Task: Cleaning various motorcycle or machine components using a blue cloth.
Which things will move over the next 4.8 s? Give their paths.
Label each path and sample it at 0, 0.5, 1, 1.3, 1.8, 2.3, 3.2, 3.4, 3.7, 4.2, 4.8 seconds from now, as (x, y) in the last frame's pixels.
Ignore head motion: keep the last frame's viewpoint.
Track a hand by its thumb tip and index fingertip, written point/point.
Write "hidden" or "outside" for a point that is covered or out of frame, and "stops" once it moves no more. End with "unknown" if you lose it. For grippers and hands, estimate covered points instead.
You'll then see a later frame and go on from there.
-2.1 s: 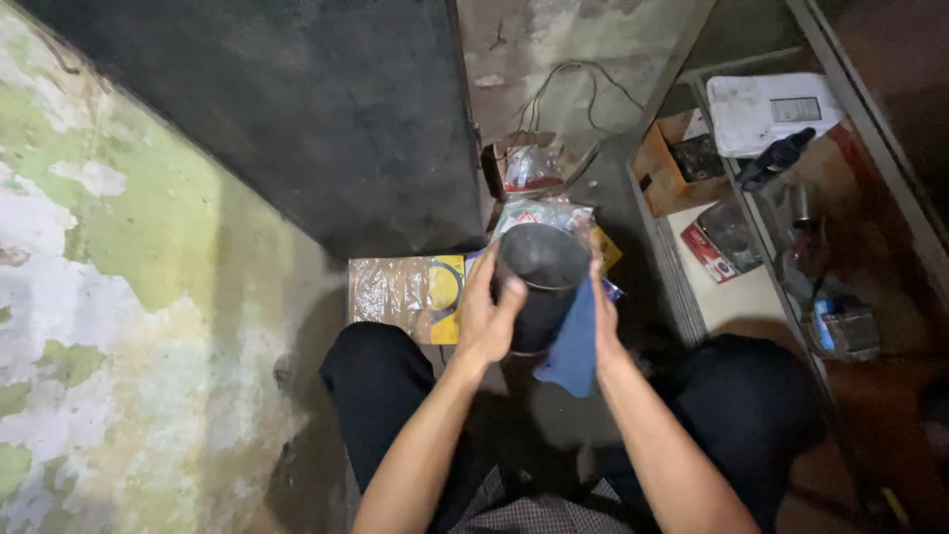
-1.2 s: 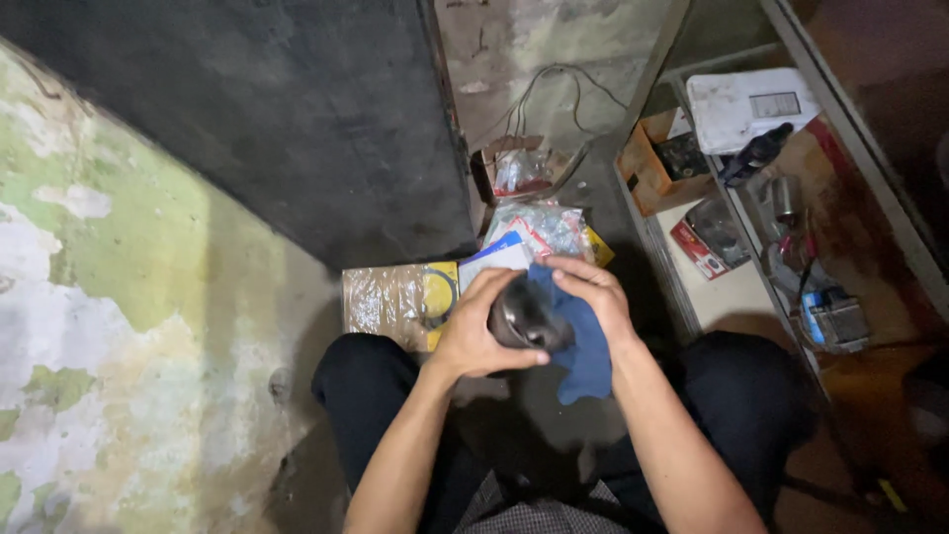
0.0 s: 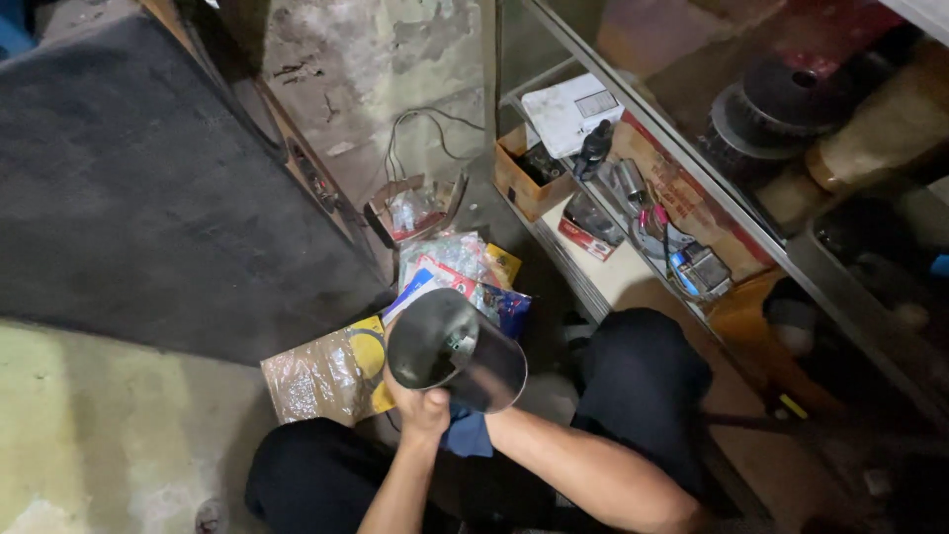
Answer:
dark metal cylinder sleeve: (455, 350) (454, 201) (695, 6) outside (699, 18) (699, 18) hidden hidden hidden hidden hidden
blue cloth: (467, 432) (492, 415) (511, 414) (511, 374) (509, 282) (428, 356) hidden hidden hidden (413, 339) (409, 372)
left hand: (444, 392)/(409, 317) (483, 219)/(404, 163) (730, 25)/outside (760, 30)/outside (540, 287)/(517, 230) (428, 340)/(411, 309) unknown
right hand: (459, 331)/(446, 324) (438, 394)/(458, 396) (461, 404)/(453, 380) (471, 388)/(468, 373) (517, 267)/(506, 270) (583, 155)/(584, 125) unknown

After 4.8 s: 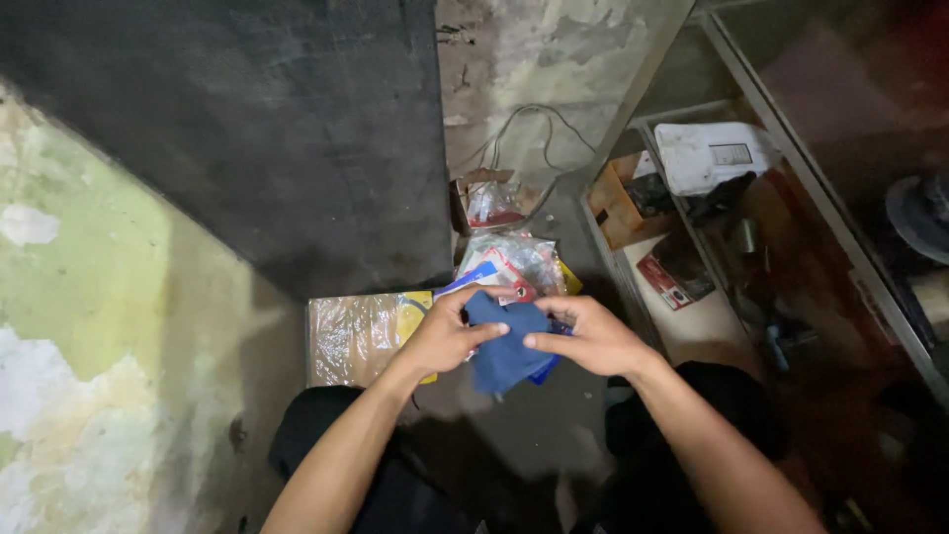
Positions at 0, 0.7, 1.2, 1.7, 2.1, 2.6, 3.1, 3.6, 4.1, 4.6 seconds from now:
blue cloth: (507, 344) (516, 324) (487, 309) (525, 293) (544, 267) (528, 303) (524, 293) (538, 309) (531, 370) (512, 330)
left hand: (506, 330)/(511, 296) (509, 319)/(506, 305) (476, 269)/(481, 260) (485, 283)/(486, 270) (477, 298)/(481, 253) (464, 291)/(475, 286) (495, 303)/(501, 286) (560, 396)/(585, 386) (529, 330)/(511, 291) (490, 295)/(487, 287)
right hand: (530, 346)/(520, 323) (538, 348)/(533, 300) (523, 333)/(509, 325) (556, 296)/(551, 273) (584, 293)/(579, 286) (581, 297)/(567, 290) (571, 278)/(583, 273) (597, 286)/(538, 281) (560, 312)/(516, 320) (614, 339)/(506, 308)

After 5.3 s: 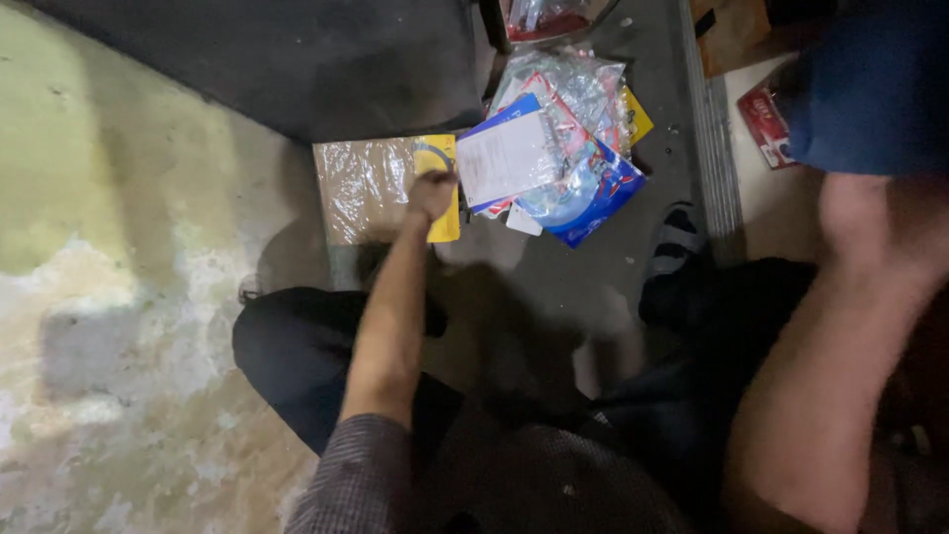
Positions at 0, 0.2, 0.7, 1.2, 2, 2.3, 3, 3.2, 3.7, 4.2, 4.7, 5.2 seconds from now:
blue cloth: (875, 96) hidden hidden hidden (635, 172) (570, 217) (527, 183) (535, 189) (505, 178) (556, 164) (609, 154) (814, 104)
clear tester screwdriver with red cap: hidden hidden hidden (488, 232) (543, 224) (559, 229) (553, 191) (561, 191) (519, 189) (556, 218) (581, 240) (464, 296)
left hand: (456, 174)/(455, 176) (491, 231)/(493, 227) (492, 224)/(493, 222) (506, 252)/(506, 247) (564, 263)/(572, 259) (570, 277)/(577, 272) (572, 253)/(572, 248) (575, 257)/(576, 246) (512, 224)/(528, 255) (551, 235)/(547, 275) (561, 261)/(549, 285) (450, 296)/(459, 323)

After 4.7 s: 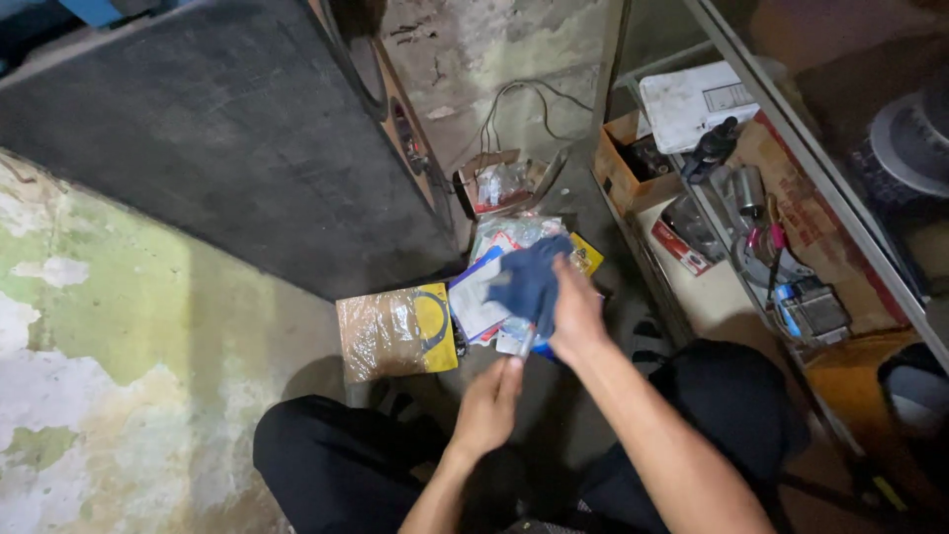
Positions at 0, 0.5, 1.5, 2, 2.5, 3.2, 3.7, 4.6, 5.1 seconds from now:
blue cloth: (531, 282) (639, 234) (664, 221) (675, 195) (616, 235) (473, 343) (585, 268) (646, 237) (689, 232)
clear tester screwdriver with red cap: (525, 344) (450, 409) (333, 424) (316, 423) (351, 366) (476, 366) (441, 449) (311, 458) (358, 382)
left hand: (512, 361)/(511, 385) (438, 409)/(449, 434) (319, 425)/(343, 449) (301, 423)/(329, 445) (339, 376)/(365, 394) (477, 379)/(473, 401) (427, 452)/(431, 478) (291, 456)/(309, 481) (350, 381)/(371, 394)
right hand: (560, 258)/(537, 255) (677, 206)/(640, 202) (708, 202)/(684, 184) (731, 201)/(690, 182) (668, 231)/(623, 201) (493, 317)/(466, 323) (618, 231)/(582, 234) (680, 200)/(653, 202) (739, 239)/(724, 215)

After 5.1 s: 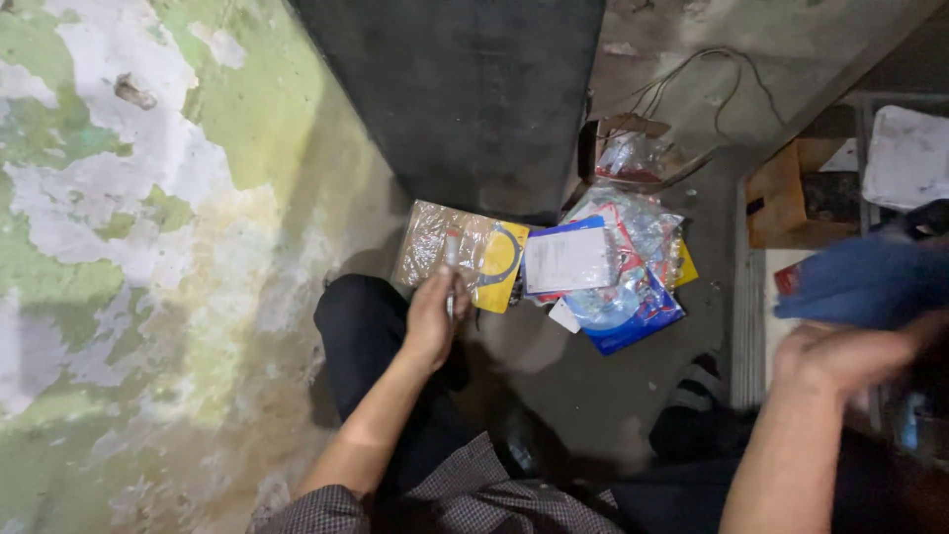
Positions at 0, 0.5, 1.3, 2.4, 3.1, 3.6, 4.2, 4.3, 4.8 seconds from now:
blue cloth: (867, 282) (579, 309) (588, 340) (590, 347) (671, 291) (621, 291) (643, 279) (635, 278) (592, 295)
clear tester screwdriver with red cap: (451, 274) (575, 365) (607, 352) (560, 311) (469, 234) (589, 311) (572, 264) (589, 266) (586, 291)
left hand: (444, 271)/(458, 291) (593, 344)/(574, 347) (571, 321)/(570, 309) (551, 299)/(549, 292) (445, 241)/(451, 249) (578, 314)/(578, 317) (543, 283)/(557, 297) (554, 287)/(567, 300) (582, 316)/(578, 315)
right hand: (933, 314)/(919, 282) (608, 301)/(585, 298) (594, 318)/(579, 333) (582, 325)/(580, 338) (675, 276)/(663, 277) (648, 275)/(628, 266) (704, 284)/(660, 258) (696, 282)/(636, 256) (613, 291)/(601, 277)

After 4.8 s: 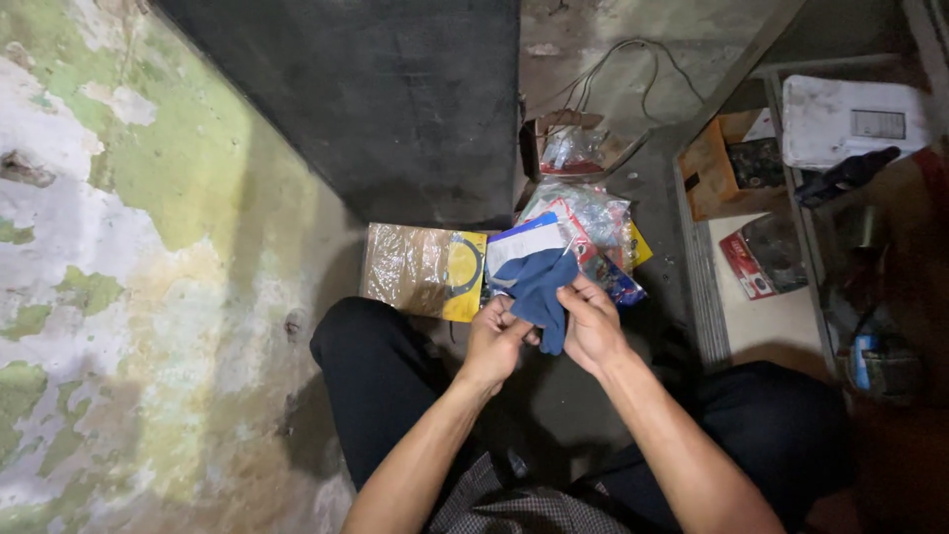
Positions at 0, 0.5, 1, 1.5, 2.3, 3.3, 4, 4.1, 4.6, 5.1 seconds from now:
blue cloth: (540, 292) (542, 290) (546, 289) (558, 282) (523, 287) (525, 329) (529, 326) (549, 315) (639, 289) (656, 286)
clear tester screwdriver with red cap: (534, 289) (536, 288) (536, 287) (553, 289) (523, 278) (479, 280) (439, 267) (381, 245) (159, 157) (165, 133)
left hand: (535, 314)/(531, 314) (538, 318)/(532, 310) (537, 321)/(538, 299) (541, 319)/(533, 313) (529, 317)/(523, 301) (472, 276)/(474, 263) (444, 264)/(443, 253) (392, 250)/(393, 239) (138, 166)/(106, 137) (171, 139)/(142, 97)
right hand: (559, 286)/(545, 274) (560, 285)/(550, 270) (563, 284)/(550, 269) (583, 271)/(570, 253) (540, 284)/(525, 277) (528, 312)/(508, 311) (537, 309)/(526, 306) (554, 306)/(542, 303) (652, 272)/(634, 260) (691, 254)/(680, 254)

